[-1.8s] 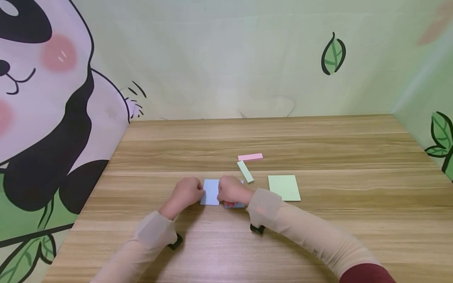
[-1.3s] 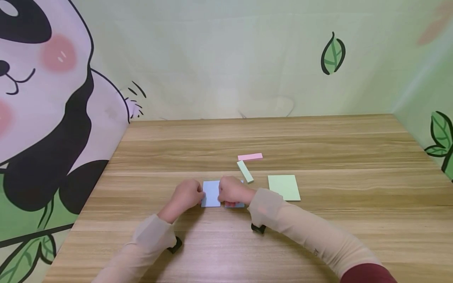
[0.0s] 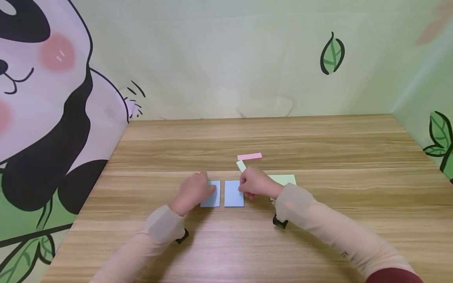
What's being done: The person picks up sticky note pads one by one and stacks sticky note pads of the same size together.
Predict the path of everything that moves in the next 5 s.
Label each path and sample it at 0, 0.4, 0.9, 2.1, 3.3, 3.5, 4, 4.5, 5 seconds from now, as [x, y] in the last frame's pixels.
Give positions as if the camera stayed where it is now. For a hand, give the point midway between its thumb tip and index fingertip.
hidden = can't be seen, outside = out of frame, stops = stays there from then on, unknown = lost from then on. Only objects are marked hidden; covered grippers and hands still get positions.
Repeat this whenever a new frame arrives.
blue sticky note pad: [210, 193] [210, 194] [211, 194] [216, 192] [231, 193] stops
left hand: [208, 180] [213, 182] [213, 183] [219, 185] [234, 186] [235, 186] [236, 185] [234, 183] [219, 182]

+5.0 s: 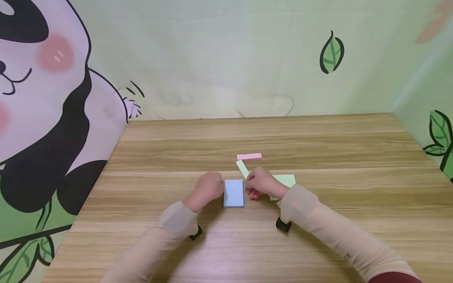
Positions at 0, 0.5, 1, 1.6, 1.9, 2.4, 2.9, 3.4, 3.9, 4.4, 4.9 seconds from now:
left hand: [218, 182] [219, 185] [218, 187] [220, 193] [220, 195] [220, 196] [222, 199] [229, 201] [231, 199] stops
right hand: [241, 184] [239, 183] [238, 183] [239, 185] [239, 186] [239, 189] [238, 181] [228, 173] [226, 176] [227, 176] [231, 170]

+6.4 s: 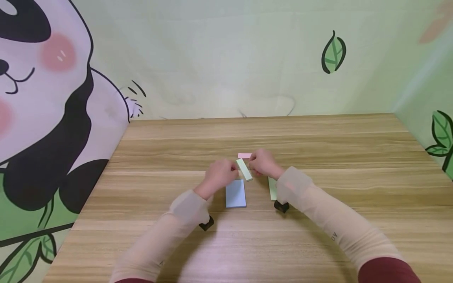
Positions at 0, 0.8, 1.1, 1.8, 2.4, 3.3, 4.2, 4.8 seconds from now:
narrow light green sticky note pad: [244, 169] [244, 168] [244, 168] [248, 169] [251, 170] [252, 172] stops
left hand: [233, 171] [233, 170] [233, 170] [239, 170] [241, 171] [242, 172] stops

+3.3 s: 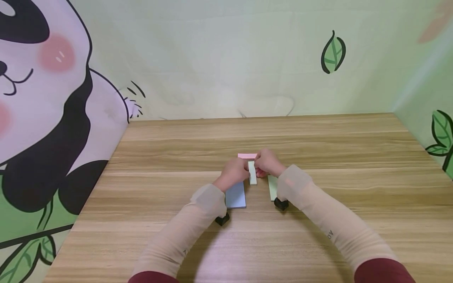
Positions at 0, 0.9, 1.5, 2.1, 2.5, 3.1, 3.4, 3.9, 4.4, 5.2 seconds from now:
left hand: [242, 173] [244, 173] [243, 174] [239, 166] [237, 164] [236, 158] [235, 161] [237, 162] [236, 162] [243, 158]
right hand: [250, 164] [251, 165] [251, 163] [256, 152] [255, 151] [254, 156] [254, 157] [254, 158] [256, 160] [257, 155]

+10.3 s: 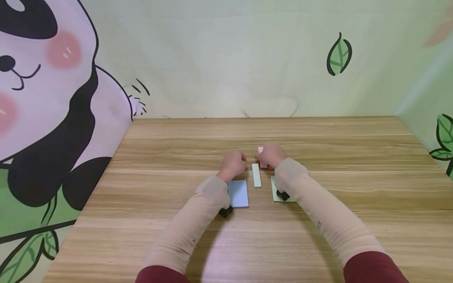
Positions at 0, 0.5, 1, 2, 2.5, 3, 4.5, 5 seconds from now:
narrow pink sticky note pad: [262, 157] [260, 157] [258, 160] [256, 166] [255, 169] [256, 172] stops
right hand: [255, 157] [254, 158] [253, 162] [250, 167] [250, 170] [250, 172] [257, 166] [256, 166]

